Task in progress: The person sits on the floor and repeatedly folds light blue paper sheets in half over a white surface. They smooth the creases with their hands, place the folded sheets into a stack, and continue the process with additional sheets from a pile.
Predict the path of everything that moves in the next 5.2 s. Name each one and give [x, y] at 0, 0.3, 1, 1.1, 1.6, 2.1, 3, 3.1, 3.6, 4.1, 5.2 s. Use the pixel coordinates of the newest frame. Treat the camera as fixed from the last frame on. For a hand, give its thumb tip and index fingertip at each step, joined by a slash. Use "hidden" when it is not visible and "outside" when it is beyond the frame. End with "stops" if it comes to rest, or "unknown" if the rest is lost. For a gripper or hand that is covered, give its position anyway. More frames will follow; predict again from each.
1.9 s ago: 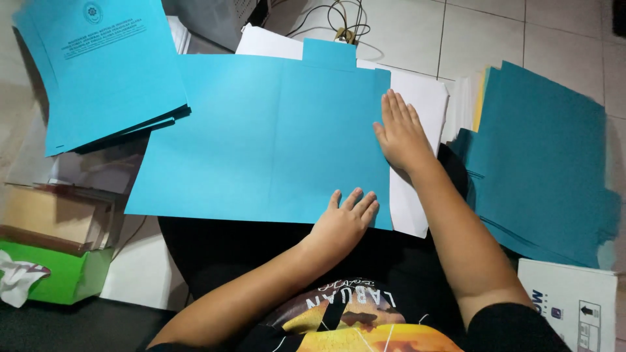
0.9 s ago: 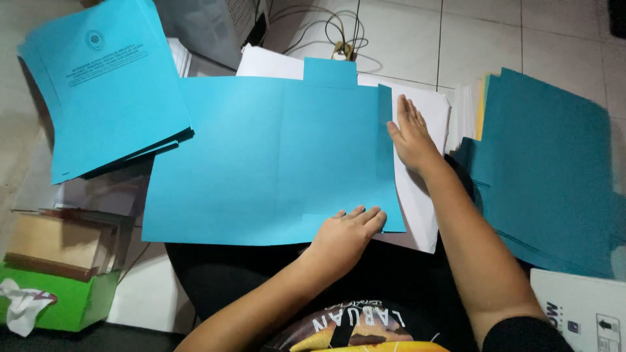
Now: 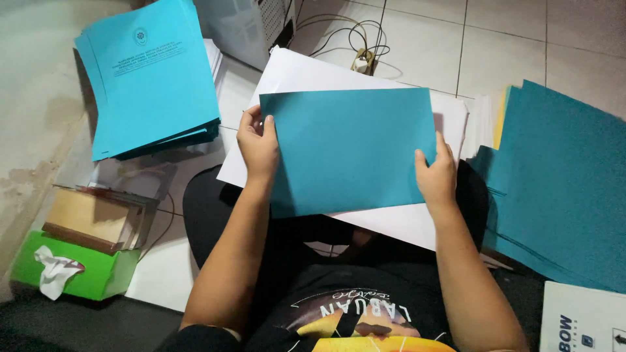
light blue paper folder: [347, 152] [348, 155] [351, 157] [376, 148] [350, 155] [347, 153] [346, 173] [342, 156] [346, 148] stops
left hand: [268, 119]/[263, 107] [301, 149]/[282, 122] [333, 137]/[323, 111] [331, 137]/[326, 111] [318, 155]/[294, 131] [316, 124]/[313, 100] [328, 133]/[327, 109] [327, 132]/[322, 108] [331, 178]/[311, 150] [308, 131]/[294, 107] [320, 213]/[313, 176]
right hand: [421, 150]/[442, 131] [416, 153]/[427, 136] [343, 136]/[354, 109] [333, 136]/[335, 110] [409, 159]/[421, 135] [362, 118]/[363, 94] [330, 135]/[333, 108] [337, 127]/[344, 100] [374, 181]/[396, 155] [366, 147]/[385, 121] [414, 172]/[440, 159]

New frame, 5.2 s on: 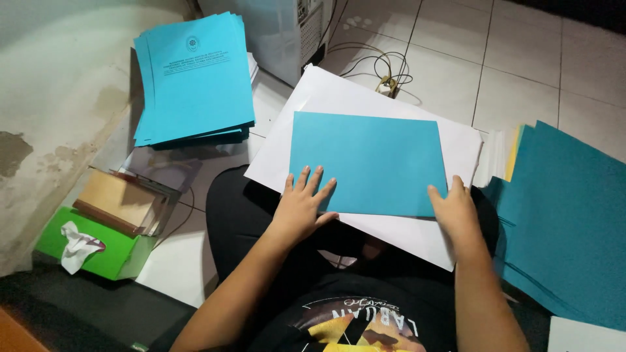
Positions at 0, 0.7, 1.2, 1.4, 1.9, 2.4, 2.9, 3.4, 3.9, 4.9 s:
light blue paper folder: [366, 163] [445, 148] [401, 96] [330, 92] [196, 80] [195, 86] stops
light blue paper folder: [572, 220] [572, 220] [572, 220] [572, 220] [572, 220] [572, 220] [572, 220] [575, 223] [573, 222] [559, 158]
left hand: [337, 216]/[334, 181] [334, 196]/[342, 188] [318, 200]/[318, 190] [285, 168]/[296, 182] [196, 120]/[190, 131] [381, 182]/[390, 176] [401, 194]/[407, 192] [395, 201]/[404, 196] [396, 201]/[405, 196] [408, 199]/[419, 199]
right hand: [429, 188]/[455, 179] [450, 176]/[465, 152] [399, 153]/[405, 146] [383, 140]/[374, 131] [342, 171]/[338, 167] [387, 173]/[379, 167] [506, 215]/[525, 208] [515, 210]/[528, 208] [512, 212]/[528, 210] [555, 197]/[566, 184]

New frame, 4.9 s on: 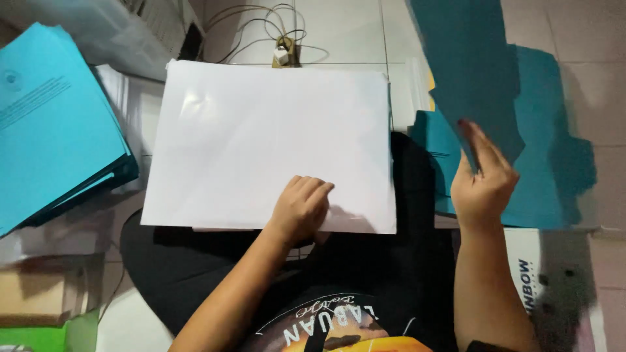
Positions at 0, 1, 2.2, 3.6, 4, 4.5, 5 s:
light blue paper folder: [469, 78] [243, 157] [228, 154] [211, 167] [212, 169] [213, 165] [351, 156]
left hand: [320, 192]/[331, 187] [288, 207]/[284, 211] [280, 226]/[291, 209] [302, 236]/[312, 212] [305, 236]/[312, 212] [296, 236]/[309, 209] [254, 262]/[267, 254]
right hand: [461, 140]/[466, 124] [298, 198]/[299, 165] [364, 195]/[372, 146] [293, 146]/[298, 116] [292, 134]/[296, 105] [300, 139]/[302, 115] [426, 143]/[418, 131]

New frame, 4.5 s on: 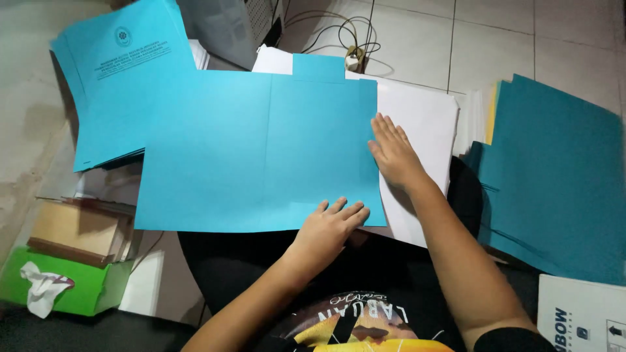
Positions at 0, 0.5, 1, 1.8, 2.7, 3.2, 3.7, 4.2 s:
light blue paper folder: [266, 152] [405, 173] [340, 151] [341, 157] [345, 157] [339, 158] [347, 159] [345, 159]
left hand: [347, 232]/[368, 208] [340, 240]/[361, 234] [272, 136]/[248, 115] [315, 132]/[298, 106] [323, 135]/[303, 107] [274, 143]/[254, 123] [309, 148]/[286, 124] [290, 129]/[279, 105]
right hand: [367, 143]/[372, 122] [494, 171]/[487, 158] [406, 156]/[428, 132] [358, 138]/[381, 116] [378, 134]/[395, 109] [380, 129]/[395, 106] [387, 153]/[408, 129] [381, 127]/[398, 102]

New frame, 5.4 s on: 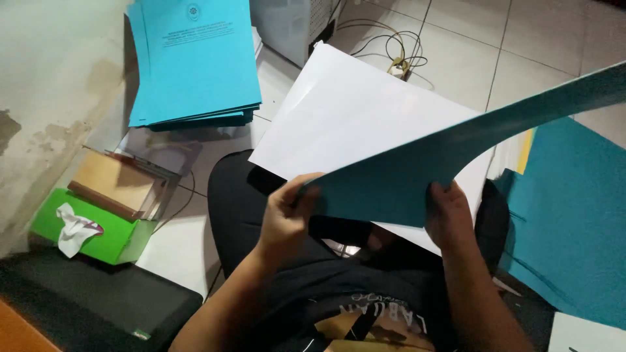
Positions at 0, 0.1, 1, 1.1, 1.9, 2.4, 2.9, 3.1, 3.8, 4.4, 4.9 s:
light blue paper folder: [440, 156] [419, 108] [203, 54] [202, 57] [216, 81] stops
large white board: [362, 127] [362, 127] [362, 127] [362, 127] [385, 141] [387, 146] [383, 141] [376, 140] stops
left hand: [316, 191]/[326, 176] [299, 186]/[300, 161] [187, 95]/[181, 103] [184, 99]/[171, 111] [293, 144]/[265, 130] [299, 160]/[266, 142] [429, 169]/[446, 153] [443, 172]/[455, 152] stops
right hand: [434, 183]/[429, 172] [425, 181]/[423, 169] [365, 153]/[358, 156] [362, 157]/[357, 161] [437, 197]/[454, 182] [463, 189]/[489, 174] [462, 188]/[489, 171] [528, 198]/[543, 190] [529, 208]/[541, 198] [503, 201]/[534, 192] [507, 207]/[526, 194]

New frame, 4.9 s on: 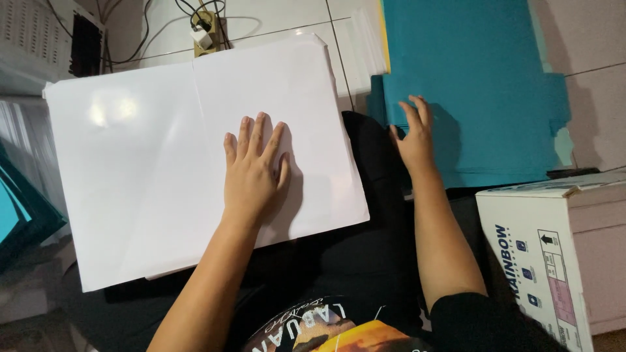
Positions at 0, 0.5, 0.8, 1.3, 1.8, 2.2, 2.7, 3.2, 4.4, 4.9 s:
light blue paper folder: [469, 83] [470, 84] [470, 83] [465, 38] [189, 117] [195, 151] [196, 151] [198, 149] [179, 162] [169, 165]
left hand: [285, 157]/[282, 124] [285, 159]/[281, 125] [284, 158]/[281, 124] [281, 159]/[276, 129] outside/[314, 343] [238, 225]/[211, 193] [234, 223]/[228, 190] [258, 239]/[253, 207] [260, 246]/[259, 218] [272, 242]/[267, 214]
right hand: [392, 125]/[400, 103] [404, 117]/[413, 93] [422, 119]/[412, 100] [479, 100]/[465, 74] [311, 235]/[278, 237] [298, 216]/[276, 211] [266, 204]/[261, 166] [263, 204]/[257, 163] [310, 214]/[300, 165] [253, 184]/[251, 147]

